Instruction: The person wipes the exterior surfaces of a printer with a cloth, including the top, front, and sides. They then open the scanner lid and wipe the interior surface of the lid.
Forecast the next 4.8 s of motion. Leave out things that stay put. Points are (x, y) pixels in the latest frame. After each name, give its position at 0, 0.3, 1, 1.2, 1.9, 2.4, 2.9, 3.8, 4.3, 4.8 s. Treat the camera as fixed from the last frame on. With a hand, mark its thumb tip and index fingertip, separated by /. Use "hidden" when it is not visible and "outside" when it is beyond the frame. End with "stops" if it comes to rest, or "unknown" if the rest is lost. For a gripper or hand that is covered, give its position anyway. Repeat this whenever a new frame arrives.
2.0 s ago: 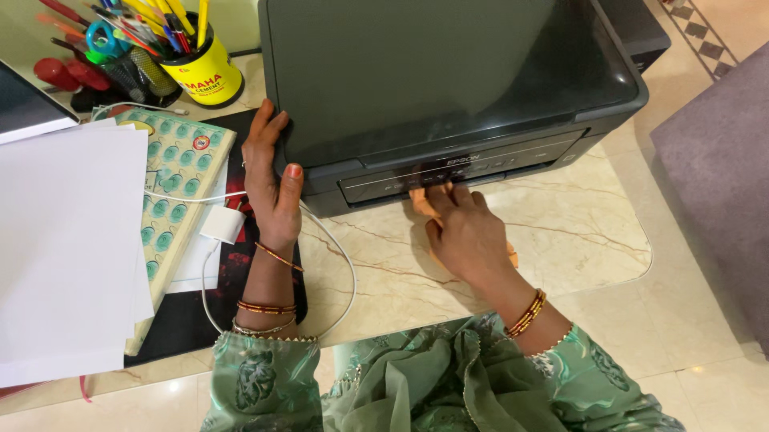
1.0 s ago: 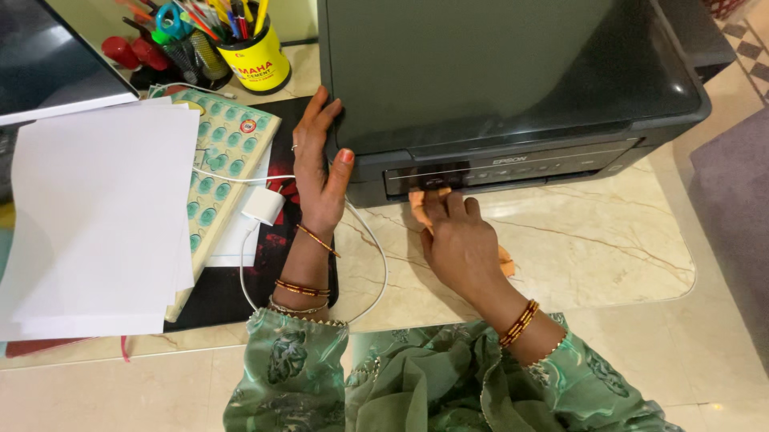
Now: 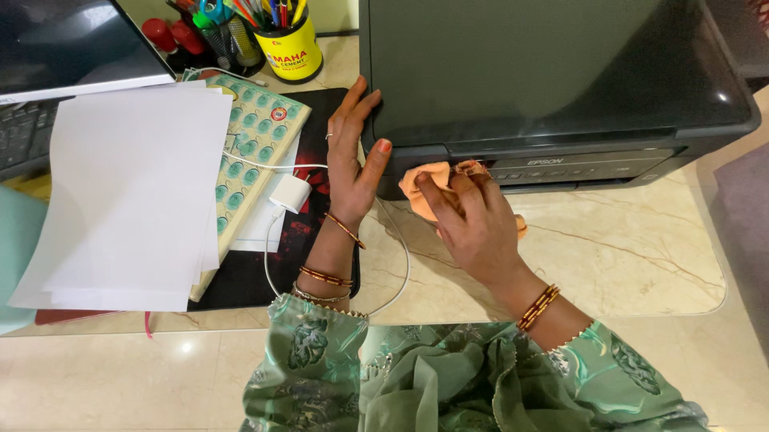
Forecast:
orange cloth: (433, 192) (426, 194) (516, 173) (552, 174) (651, 170) (643, 179) (629, 187) (575, 200) (481, 201) (410, 210)
right hand: (440, 216)/(424, 182) (433, 220)/(417, 182) (509, 195)/(518, 156) (542, 187)/(558, 151) (647, 182)/(677, 142) (638, 188)/(677, 149) (622, 198)/(659, 164) (565, 212)/(583, 192) (478, 219)/(489, 197) (414, 234)/(416, 208)

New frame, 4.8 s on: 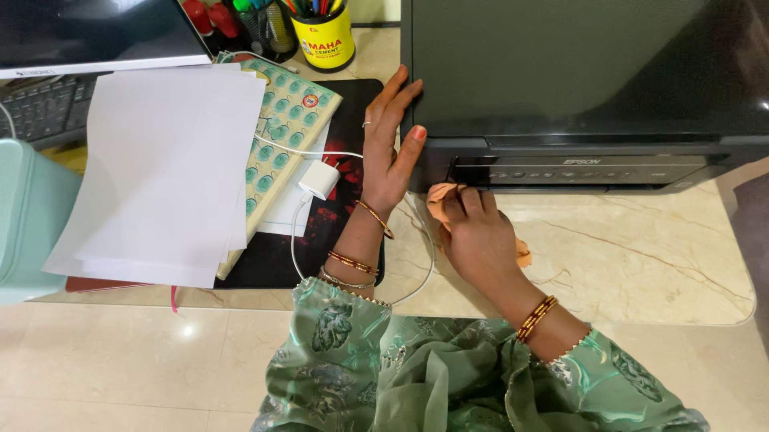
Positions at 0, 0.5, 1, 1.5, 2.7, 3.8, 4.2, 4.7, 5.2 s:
orange cloth: (442, 204) (427, 188) (465, 159) (613, 162) (490, 174) (733, 160) (628, 175) (668, 170) (556, 203)
left hand: (423, 128)/(418, 85) (387, 116)/(421, 87) (394, 126)/(420, 87) (404, 129)/(411, 86) (417, 137)/(410, 93) (416, 138)/(409, 94) (424, 143)/(409, 93) (442, 156)/(424, 107) (451, 158)/(435, 110)
right hand: (444, 229)/(449, 203) (437, 215)/(429, 177) (466, 204)/(463, 142) (606, 191)/(631, 132) (486, 218)/(500, 156) (717, 185)/outside (613, 204)/(655, 151) (650, 194)/(707, 143) (561, 237)/(561, 197)

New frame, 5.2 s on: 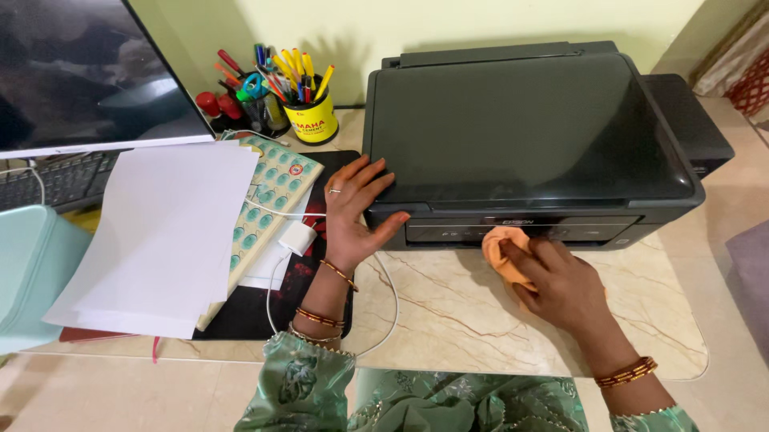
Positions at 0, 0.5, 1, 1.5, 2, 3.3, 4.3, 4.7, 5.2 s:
orange cloth: (506, 253) (493, 263) (515, 283) (515, 283) (515, 283) (515, 283) (515, 283) (515, 283) (499, 286)
printer scanner lid: (519, 130) (519, 130) (509, 134) (500, 101) (521, 68) outside outside (490, 9) (514, 8)
left hand: (407, 215)/(390, 177) (444, 216)/(426, 191) (444, 214)/(427, 188) (460, 174)/(485, 142) (459, 95)/(497, 60) outside outside (436, 42)/outside (421, 70)/(454, 14)
right hand: (515, 284)/(508, 247) (496, 292)/(489, 255) (507, 219)/(510, 191) (536, 152)/(529, 133) (533, 78)/(528, 67) outside outside (494, 35)/outside (498, 357)/(469, 309)

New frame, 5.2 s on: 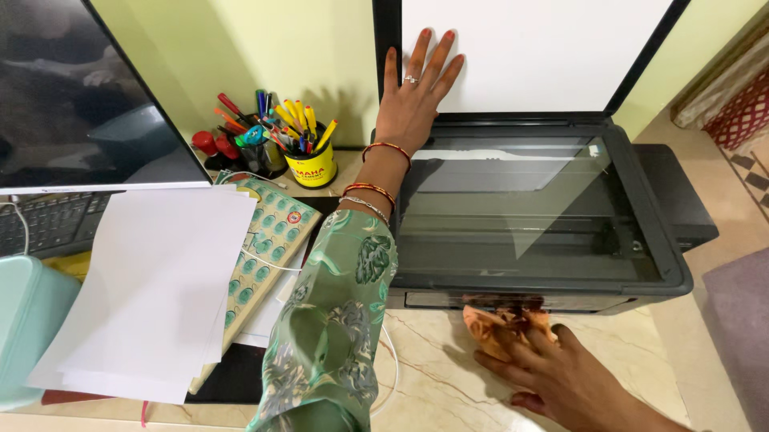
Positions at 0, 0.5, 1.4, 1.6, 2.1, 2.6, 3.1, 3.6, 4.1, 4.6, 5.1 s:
orange cloth: (505, 329) (497, 330) (422, 39) (439, 46) (428, 15) (431, 29) (436, 45) outside outside outside outside
printer scanner lid: (523, 50) (518, 40) (543, 25) (540, 14) (536, 11) (536, 18) (539, 14) (536, 18) stops
left hand: (427, 104)/(462, 53) (431, 125)/(445, 63) (385, 83)/(376, 68) (382, 80)/(372, 66) (350, 77)/(373, 71) (347, 83)/(380, 78) (362, 77)/(380, 80) (413, 98)/(367, 51) (422, 115)/(394, 50) (420, 125)/(405, 48) (415, 122)/(406, 47)
right hand: (502, 401)/(473, 352) (542, 372)/(506, 357) (446, 92)/(419, 50) (428, 98)/(400, 66) (424, 40)/(394, 13) (407, 63)/(377, 33) (411, 81)/(387, 54) (442, 20)/outside (470, 27)/outside (480, 13)/outside outside

